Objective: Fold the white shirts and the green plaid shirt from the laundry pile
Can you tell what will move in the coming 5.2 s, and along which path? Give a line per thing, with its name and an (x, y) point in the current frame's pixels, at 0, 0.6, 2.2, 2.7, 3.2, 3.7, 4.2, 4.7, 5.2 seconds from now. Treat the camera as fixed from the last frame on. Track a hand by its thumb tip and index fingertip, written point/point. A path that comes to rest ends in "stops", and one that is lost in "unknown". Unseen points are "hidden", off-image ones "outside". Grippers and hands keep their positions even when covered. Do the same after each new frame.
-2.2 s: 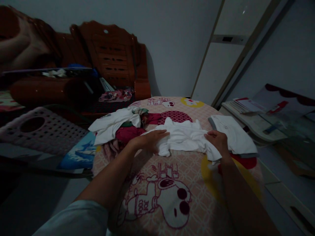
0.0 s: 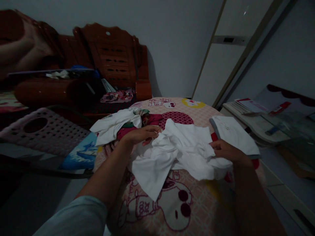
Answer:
white T-shirt: (180, 150) (184, 129) (184, 130) (186, 128) (188, 140) (185, 133) (184, 131) (192, 130) (193, 130)
left hand: (162, 137)/(159, 138) (153, 124)/(151, 116) (166, 133)/(164, 118) (156, 124)/(157, 116) (152, 137)/(156, 131) (164, 134)/(163, 136) (168, 158)/(175, 158) (168, 138)/(170, 132) (163, 130)/(168, 126)
right hand: (209, 155)/(208, 154) (214, 131)/(215, 128) (208, 134)/(211, 132) (231, 131)/(230, 125) (228, 135)/(227, 133) (188, 147)/(189, 147) (191, 140)/(191, 141) (184, 146)/(185, 143) (189, 146)/(183, 141)

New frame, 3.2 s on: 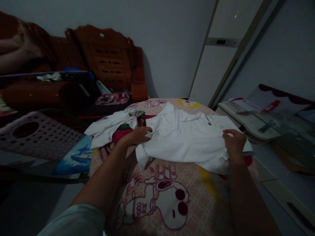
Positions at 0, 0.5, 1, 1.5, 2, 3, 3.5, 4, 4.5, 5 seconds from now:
white T-shirt: (184, 140) (181, 133) (180, 131) (188, 130) (188, 130) (177, 146) (178, 146) (176, 146) stops
left hand: (149, 138)/(152, 132) (160, 135)/(159, 136) (165, 158)/(172, 158) (165, 138)/(167, 132) (160, 131)/(164, 127) (160, 143)/(161, 145) (158, 120)/(156, 117) (146, 114)/(145, 113) (149, 113)/(149, 109) (157, 115)/(156, 115)
right hand: (223, 134)/(222, 132) (184, 147)/(185, 146) (187, 140)/(187, 141) (180, 146)/(181, 143) (185, 146)/(180, 141) (179, 158)/(180, 162) (178, 154)/(181, 157) stops

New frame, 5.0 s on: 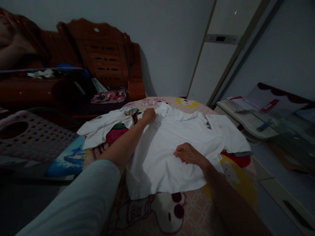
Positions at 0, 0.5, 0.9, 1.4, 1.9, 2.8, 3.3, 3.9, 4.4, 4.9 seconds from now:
white T-shirt: (173, 147) (174, 145) (175, 145) (174, 145) (175, 144) (174, 147) (172, 147) (172, 152) (176, 155) (186, 154)
left hand: (154, 114)/(153, 114) (158, 120)/(159, 115) (160, 135)/(162, 128) (141, 123)/(143, 116) (143, 126)/(141, 117) (144, 129)/(144, 121) (145, 153)/(146, 136) (128, 181)/(137, 166) (127, 175)/(135, 159) (152, 167)/(153, 160)
right hand: (175, 154)/(178, 158) (175, 154)/(178, 158) (181, 154)/(183, 156) (158, 188)/(157, 186) (159, 177)/(157, 177) (170, 189)/(163, 181) (210, 173)/(202, 168) (222, 174)/(214, 170) (170, 186)/(162, 175) (170, 171)/(163, 160)

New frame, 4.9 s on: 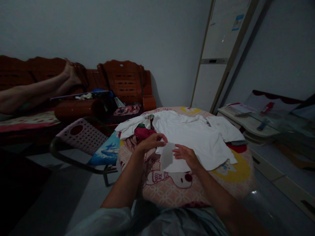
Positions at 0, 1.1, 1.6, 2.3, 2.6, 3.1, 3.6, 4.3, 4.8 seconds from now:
right hand: (179, 149)/(173, 146) (181, 151)/(177, 149) (182, 158)/(178, 151) (184, 158)/(179, 156) (183, 160)/(184, 156) (190, 153)/(189, 154) (225, 151)/(224, 147) (179, 174)/(178, 175) (171, 171)/(168, 170)

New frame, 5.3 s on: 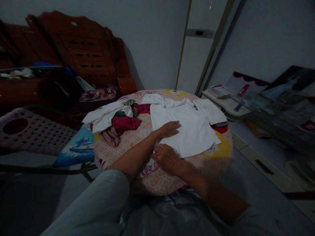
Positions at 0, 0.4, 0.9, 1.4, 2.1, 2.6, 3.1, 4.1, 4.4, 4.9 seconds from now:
white T-shirt: (180, 127) (179, 126) (179, 127) (179, 127) (175, 130) stops
left hand: (178, 131)/(181, 126) (180, 135)/(184, 127) (181, 136)/(184, 128) (188, 143)/(192, 135) (183, 132)/(185, 132) (181, 132)/(185, 133) (183, 131)/(185, 132) (183, 132)/(183, 133) stops
right hand: (155, 156)/(154, 158) (170, 144)/(167, 146) (215, 134)/(214, 134) (210, 125)/(208, 125) (191, 118)/(190, 117) (187, 107)/(188, 106) (176, 93)/(176, 92) (179, 103)/(180, 101) (180, 98)/(179, 95) (182, 109)/(181, 108)

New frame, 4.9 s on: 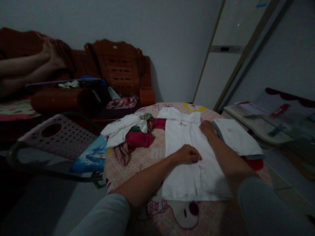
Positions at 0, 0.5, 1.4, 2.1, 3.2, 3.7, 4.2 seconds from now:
left hand: (202, 159)/(201, 160) (204, 161)/(203, 160) (204, 178)/(211, 177) (202, 188)/(211, 191) (182, 145)/(186, 140) (184, 147)/(188, 142) (184, 148)/(189, 143)
right hand: (201, 127)/(200, 126) (206, 132)/(206, 133) (226, 180)/(220, 164) (215, 176)/(214, 175) (196, 149)/(194, 150) (188, 125)/(190, 125) (180, 124)/(181, 127)

